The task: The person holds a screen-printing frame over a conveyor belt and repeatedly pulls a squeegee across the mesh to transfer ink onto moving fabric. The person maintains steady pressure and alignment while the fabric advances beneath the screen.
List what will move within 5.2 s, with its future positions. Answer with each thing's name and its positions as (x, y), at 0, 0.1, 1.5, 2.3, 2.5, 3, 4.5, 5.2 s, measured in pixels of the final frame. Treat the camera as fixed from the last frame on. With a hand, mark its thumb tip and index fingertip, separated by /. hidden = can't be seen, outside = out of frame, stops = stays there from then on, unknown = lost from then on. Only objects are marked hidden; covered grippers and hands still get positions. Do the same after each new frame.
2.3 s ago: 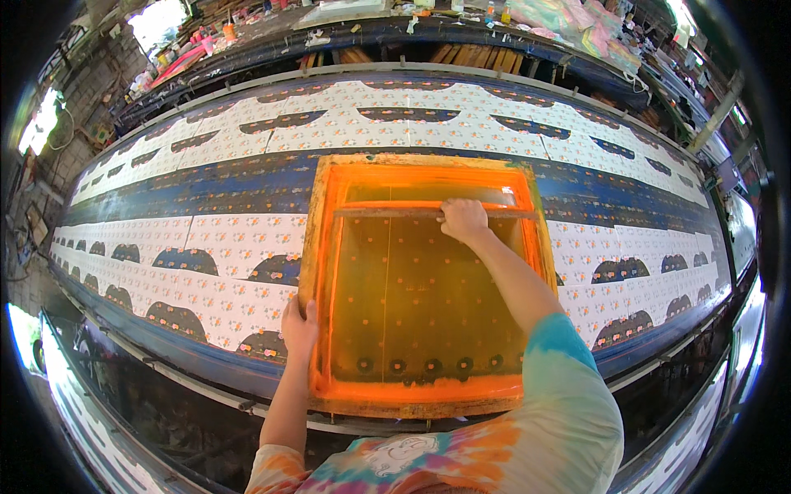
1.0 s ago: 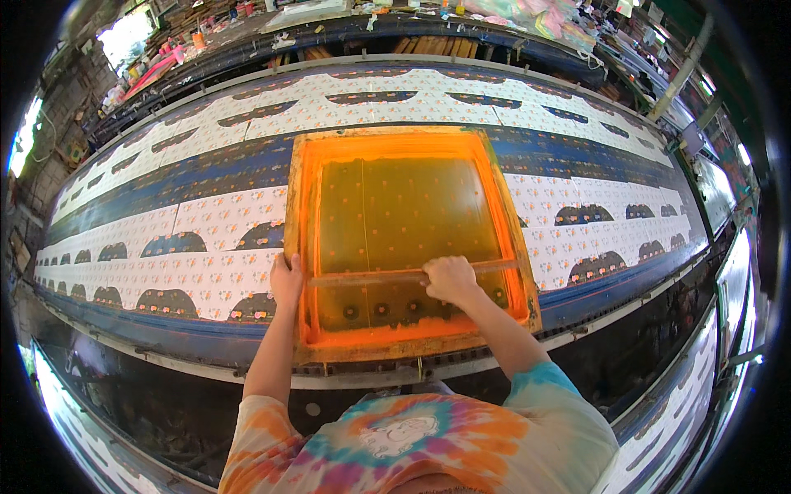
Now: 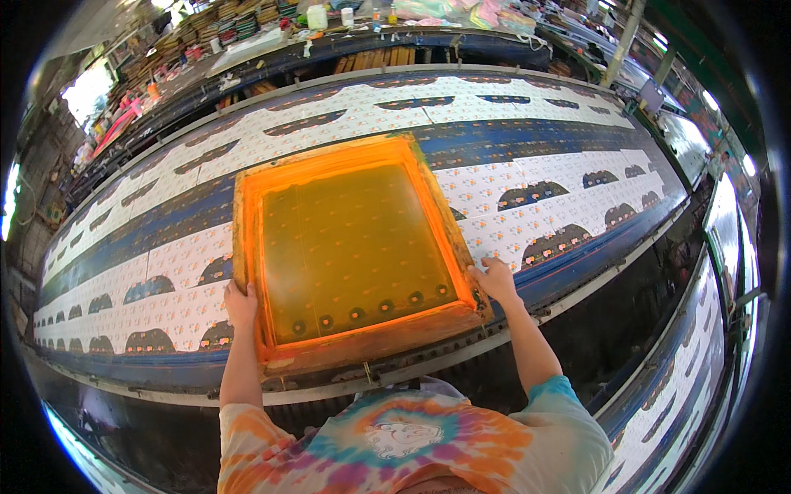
orange screen-printing frame: (352, 251) (354, 249) (442, 168) stops
left hand: (249, 283)/(233, 279) (249, 284)/(233, 280) (572, 281)/(575, 261) (623, 258)/(624, 245) (640, 252)/(641, 240) (666, 238)/(667, 228) (693, 202)/(693, 196) (692, 192)/(691, 186)
right hand: (470, 268)/(482, 261) (466, 272)/(478, 269) (567, 306)/(576, 296) (583, 308)/(586, 299) (626, 302)/(625, 291) (659, 276)/(658, 267) (694, 218)/(693, 213) (693, 210)/(692, 210)

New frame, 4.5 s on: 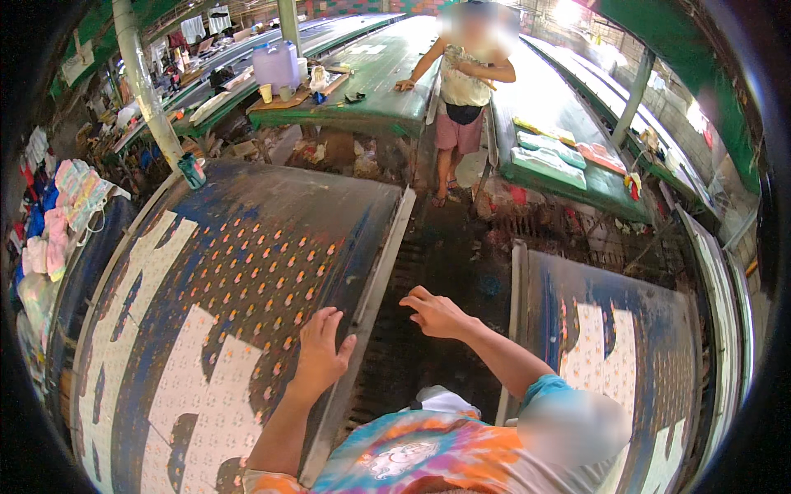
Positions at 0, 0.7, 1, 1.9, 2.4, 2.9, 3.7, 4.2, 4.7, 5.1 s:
left hand: (352, 340)/(339, 315) (379, 216)/(367, 201) (367, 199)/(355, 187) (343, 155)/(330, 153) (290, 141)/(279, 141) (236, 120)/(228, 118) (182, 114)/(177, 112) (154, 132)/(151, 130) (134, 134)/(131, 132) (122, 140)/(120, 138)
right hand: (415, 319)/(404, 304) (428, 223)/(426, 223) (408, 183)/(400, 181) (359, 143)/(352, 146) (297, 134)/(291, 137) (249, 112)/(245, 113) (193, 108)/(191, 108) (166, 122)/(162, 121) (144, 124)/(142, 124) (133, 131)/(131, 131)

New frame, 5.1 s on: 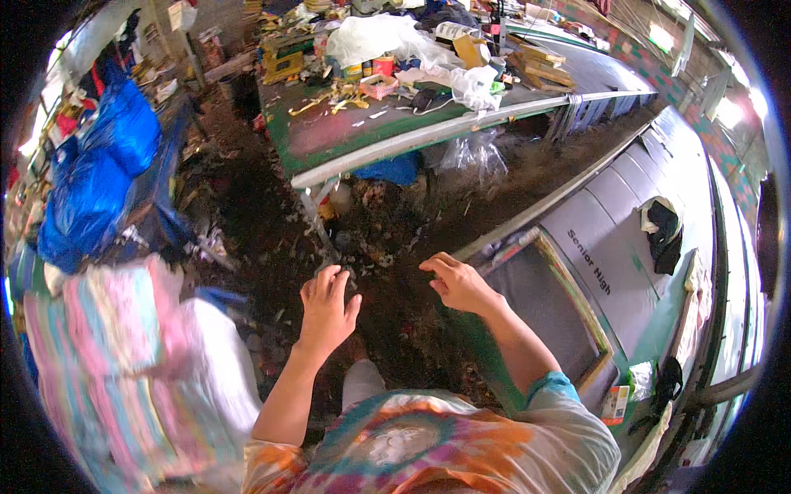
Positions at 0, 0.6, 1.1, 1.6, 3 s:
black smartphone: (424, 98) (424, 98) (424, 94) (425, 97) (438, 201)
left hand: (359, 299)/(348, 273) (373, 159)/(372, 141) (417, 120)/(412, 121) (421, 127)/(417, 125) (437, 189)/(444, 201)
right hand: (434, 282)/(426, 266) (418, 162)/(421, 156) (422, 112)/(435, 103) (410, 112)/(438, 102) (460, 221)/(448, 200)

